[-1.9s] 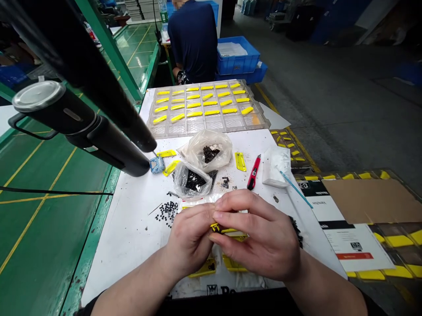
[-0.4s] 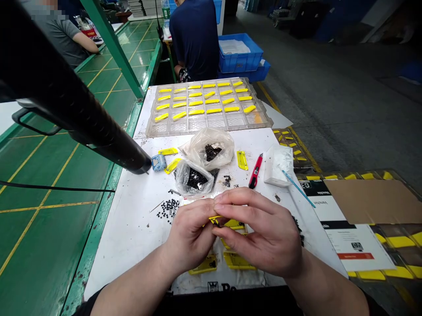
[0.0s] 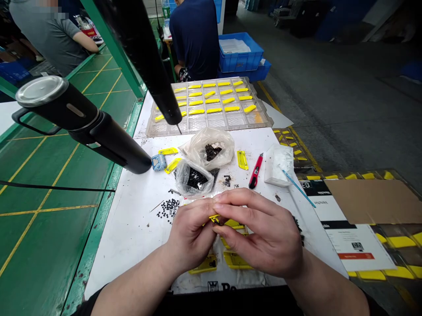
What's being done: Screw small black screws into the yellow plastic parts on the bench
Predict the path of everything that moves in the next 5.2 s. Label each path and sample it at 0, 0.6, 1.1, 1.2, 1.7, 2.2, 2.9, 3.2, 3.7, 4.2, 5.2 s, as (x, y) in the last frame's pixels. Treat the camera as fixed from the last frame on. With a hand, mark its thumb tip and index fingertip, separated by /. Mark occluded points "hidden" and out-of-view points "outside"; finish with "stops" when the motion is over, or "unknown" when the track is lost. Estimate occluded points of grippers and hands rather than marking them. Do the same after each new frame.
yellow plastic part with black fitting: (218, 219) (217, 211) (217, 216) (217, 216) (215, 215) (219, 210) (219, 211) (218, 217) (220, 218) (213, 200) (208, 213)
left hand: (224, 219)/(227, 228) (227, 220)/(231, 226) (227, 223)/(237, 224) (227, 224)/(238, 225) (224, 220)/(236, 216) (220, 216)/(230, 203) (220, 214)/(231, 204) (223, 221)/(233, 207) (223, 219)/(233, 208) (216, 204)/(211, 187) (212, 217)/(213, 200)
right hand: (221, 226)/(215, 210) (218, 223)/(216, 206) (220, 226)/(217, 210) (219, 227)/(216, 211) (218, 226)/(216, 209) (218, 219)/(218, 216) (214, 219)/(213, 204) (216, 224)/(214, 208) (219, 222)/(214, 209) (227, 196)/(224, 195) (213, 223)/(200, 216)

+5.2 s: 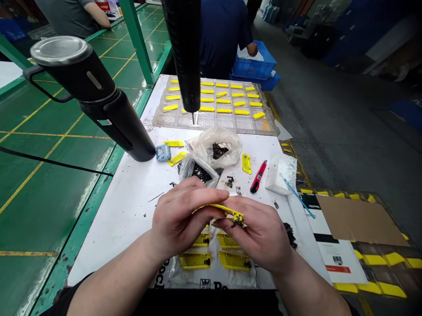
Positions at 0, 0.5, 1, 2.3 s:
yellow plastic part with black fitting: (219, 209) (222, 211) (222, 213) (205, 184)
left hand: (223, 213)/(232, 196) (220, 215)/(224, 203) (221, 216)/(225, 206) (210, 192)/(204, 185)
right hand: (221, 220)/(209, 211) (227, 221)/(217, 212) (226, 221)/(216, 209) (216, 215)/(216, 193)

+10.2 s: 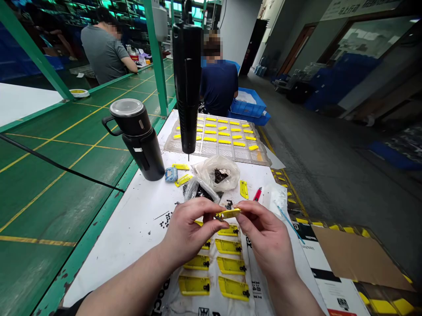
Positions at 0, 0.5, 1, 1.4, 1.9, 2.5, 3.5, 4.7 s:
yellow plastic part with black fitting: (228, 213) (228, 220) (231, 222) (231, 222) (233, 222) (232, 218) (232, 219) (239, 230)
left hand: (227, 222)/(226, 214) (232, 233)/(233, 217) (232, 239)/(235, 221) (235, 236)/(233, 222) (235, 235)/(231, 223) (233, 230)/(229, 218) (230, 231)/(229, 216) (232, 227)/(230, 219)
right hand: (238, 215)/(239, 208) (237, 218)/(233, 216) (239, 220)/(235, 220) (240, 220)/(235, 219) (239, 222)/(235, 220) (236, 220)/(234, 216) (236, 220)/(233, 217) (235, 216)/(223, 214)

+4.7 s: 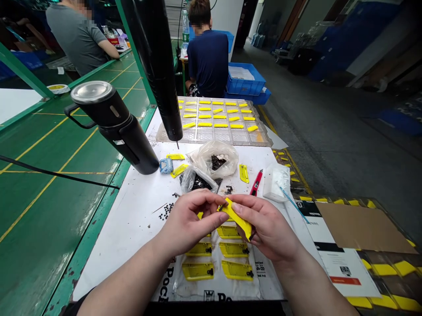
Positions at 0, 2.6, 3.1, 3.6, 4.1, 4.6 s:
yellow plastic part with black fitting: (237, 218) (140, 199) (105, 193) (138, 215) outside outside
left hand: (229, 215)/(227, 207) (132, 188)/(146, 178) (104, 176)/(122, 179) (112, 197)/(132, 189) outside outside

